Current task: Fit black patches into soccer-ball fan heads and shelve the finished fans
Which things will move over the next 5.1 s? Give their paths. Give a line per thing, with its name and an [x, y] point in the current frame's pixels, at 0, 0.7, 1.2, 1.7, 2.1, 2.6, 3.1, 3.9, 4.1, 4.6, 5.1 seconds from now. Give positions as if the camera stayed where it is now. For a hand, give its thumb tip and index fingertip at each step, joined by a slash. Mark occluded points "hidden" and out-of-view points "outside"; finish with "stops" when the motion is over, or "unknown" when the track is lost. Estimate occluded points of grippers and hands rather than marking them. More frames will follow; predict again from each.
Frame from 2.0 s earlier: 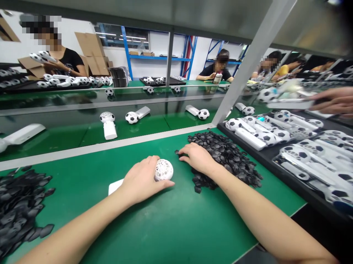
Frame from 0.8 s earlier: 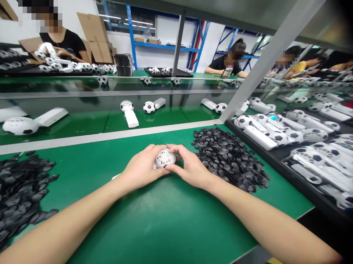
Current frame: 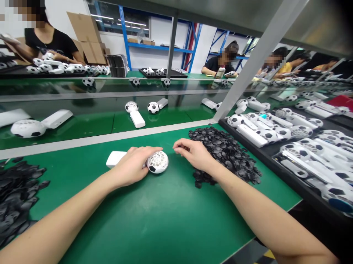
white soccer-ball handheld fan: [142, 161] [143, 161] [142, 160] [143, 161] [142, 160] [143, 160] [148, 159] [158, 157] [158, 158] [158, 156] [155, 156]
black pentagon patch: [175, 150] [172, 159] [166, 166] [163, 169] [161, 167] [161, 170] [161, 172] [153, 175] [153, 174] hidden hidden
black pentagon patch: hidden hidden hidden hidden hidden hidden [190, 146] [165, 175] [164, 175] [162, 175] [158, 173]
left hand: [145, 165]/[163, 150] [150, 170]/[164, 151] [170, 174]/[163, 151] [166, 173]/[164, 155] [165, 172]/[163, 155] [166, 174]/[163, 155] [167, 179]/[168, 156] [166, 181]/[170, 157] [165, 178]/[170, 159] [162, 179]/[168, 156] [161, 178]/[164, 151]
right hand: [176, 150]/[173, 150] [174, 160]/[172, 162] [170, 165]/[167, 165] [164, 171]/[167, 169] [162, 169]/[168, 167] [162, 171]/[168, 169] [188, 147]/[188, 147] [165, 176]/[170, 173] [163, 177]/[171, 173] [162, 178]/[170, 172] [159, 175]/[167, 168]

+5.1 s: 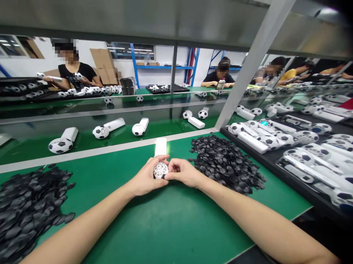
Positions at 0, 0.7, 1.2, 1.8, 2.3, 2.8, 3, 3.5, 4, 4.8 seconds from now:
white soccer-ball handheld fan: [161, 161] [158, 157] [160, 156] [162, 158] [161, 160] [159, 161] [156, 161] [89, 132] [104, 129] [104, 129]
white soccer-ball handheld fan: [140, 127] [140, 127] [140, 127] [140, 127] [140, 127] [140, 127] [140, 127] [175, 122] [167, 139] [156, 166]
black pentagon patch: [164, 176] [164, 175] [165, 173] [161, 175] [150, 174] [153, 174] hidden hidden hidden hidden
black pentagon patch: hidden hidden hidden [188, 157] [170, 165] [161, 173] [160, 173] hidden hidden hidden
left hand: [166, 180]/[169, 157] [165, 179]/[167, 160] [167, 176]/[167, 161] [163, 177]/[167, 164] [158, 178]/[164, 163] [160, 174]/[163, 165] [159, 175]/[162, 166] [98, 133]/[93, 130] [154, 152]/[159, 133] [159, 173]/[158, 155]
right hand: [164, 178]/[171, 172] [165, 177]/[168, 165] [165, 173]/[170, 163] [192, 159]/[190, 161] [173, 166]/[171, 166] [161, 172]/[164, 171] [158, 171]/[164, 167] [173, 126]/[178, 118] [174, 150]/[167, 141] [193, 150]/[190, 152]

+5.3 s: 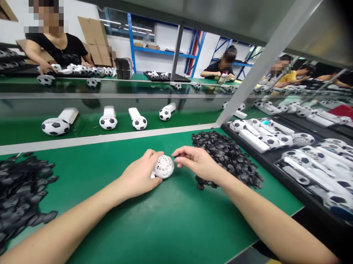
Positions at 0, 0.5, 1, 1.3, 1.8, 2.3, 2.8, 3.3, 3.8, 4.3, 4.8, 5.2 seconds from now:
white soccer-ball handheld fan: [156, 171] [155, 172] [156, 170] [157, 171] [152, 165] [148, 162] [149, 161] [156, 161] [164, 163] [164, 161] [166, 161] [167, 160]
black pentagon patch: [174, 156] [172, 167] [165, 173] [166, 174] [158, 173] [154, 172] [155, 172] hidden hidden hidden hidden hidden
black pentagon patch: hidden hidden hidden hidden hidden [182, 158] [168, 172] [166, 176] [160, 183] [156, 177] hidden hidden
black pentagon patch: hidden hidden hidden hidden hidden hidden hidden hidden [189, 157] [168, 177] [167, 176] [165, 177]
left hand: [160, 178]/[166, 155] [162, 176]/[165, 154] [171, 175]/[167, 156] [170, 174]/[167, 158] [150, 169]/[168, 155] [163, 179]/[167, 153] [173, 176]/[165, 155] [171, 184]/[168, 156] [167, 186]/[172, 165] [171, 186]/[173, 168] [169, 178]/[173, 162] [166, 181]/[173, 162]
right hand: [178, 159]/[173, 157] [177, 168]/[172, 169] [167, 174]/[166, 154] [168, 171]/[166, 156] [197, 155]/[197, 157] [185, 158]/[182, 159] [171, 172]/[172, 172] [188, 155]/[190, 155] [194, 159]/[193, 161] [172, 176]/[168, 179] [171, 164]/[176, 161] [193, 149]/[192, 150]

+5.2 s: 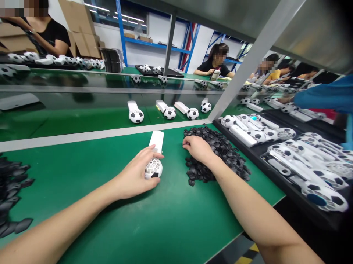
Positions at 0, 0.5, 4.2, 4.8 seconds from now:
white soccer-ball handheld fan: [155, 158] [158, 158] [157, 107] [157, 107]
white soccer-ball handheld fan: hidden outside [156, 155] [148, 162]
black pentagon patch: [155, 175] [144, 172] hidden hidden
black pentagon patch: [184, 144] [169, 158] hidden hidden
black pentagon patch: hidden hidden [177, 147] [161, 163]
left hand: [156, 178]/[163, 160] [151, 177]/[159, 156] [162, 164]/[155, 148] [167, 168]/[159, 143]
right hand: [185, 146]/[184, 146] [170, 160]/[168, 160] [181, 149]/[178, 149] [164, 163]/[166, 164]

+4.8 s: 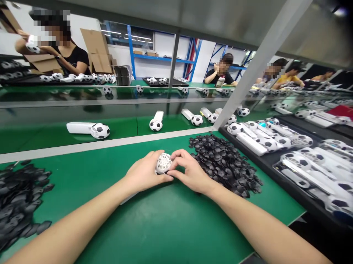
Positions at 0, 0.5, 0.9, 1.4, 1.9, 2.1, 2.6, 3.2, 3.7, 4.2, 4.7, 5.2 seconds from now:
white soccer-ball handheld fan: [154, 171] [157, 169] [151, 170] [149, 163] [148, 163] [149, 163] [150, 163] [159, 160] [160, 160] [161, 160] [158, 158] [159, 157]
black pentagon patch: [167, 172] [167, 171] [164, 176] [157, 172] [157, 173] [157, 174] [156, 173] hidden hidden hidden hidden hidden
black pentagon patch: hidden hidden [184, 153] [175, 161] [166, 172] [168, 172] [168, 173] [159, 176] [157, 175] [157, 174] [154, 173] hidden
black pentagon patch: hidden hidden hidden hidden hidden hidden hidden [176, 148] [176, 148] [173, 148] [166, 171] [163, 171]
left hand: [172, 177]/[165, 152] [170, 171]/[167, 155] [156, 173]/[167, 155] [154, 172]/[164, 152] [172, 179]/[167, 161] [170, 174]/[167, 161] [170, 180]/[169, 159] [164, 182]/[171, 161] [167, 180]/[172, 161] [163, 180]/[171, 160] [164, 180]/[171, 159] [166, 176]/[170, 158]
right hand: [170, 172]/[172, 172] [166, 172]/[166, 155] [185, 154]/[184, 153] [177, 161]/[175, 162] [170, 172]/[166, 173] [168, 173]/[166, 158] [175, 166]/[173, 159] [191, 164]/[189, 163] [184, 160]/[182, 160] [178, 150]/[174, 151] [168, 170]/[167, 172] [163, 171]/[170, 170]

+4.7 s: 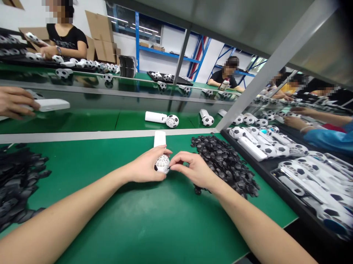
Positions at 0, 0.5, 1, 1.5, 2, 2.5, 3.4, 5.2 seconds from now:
white soccer-ball handheld fan: [161, 154] [162, 152] [162, 154] [170, 162] [170, 160] [171, 160] [170, 159] [176, 116]
black pentagon patch: [170, 167] [167, 167] [165, 168] [156, 171] [155, 168] [156, 168] hidden hidden
black pentagon patch: hidden hidden [188, 165] [180, 162] [175, 163] [166, 172] [166, 169] hidden
left hand: [165, 176]/[174, 156] [168, 172]/[173, 155] [171, 174]/[168, 157] [159, 180]/[172, 161] [160, 176]/[171, 161] [163, 176]/[171, 161] [166, 172]/[169, 160] [222, 137]/[220, 132]
right hand: [172, 166]/[170, 168] [166, 167]/[173, 167] [190, 168]/[188, 167] [183, 162]/[179, 164] [177, 164]/[174, 165] [171, 172]/[169, 173] [167, 168]/[170, 170] unknown

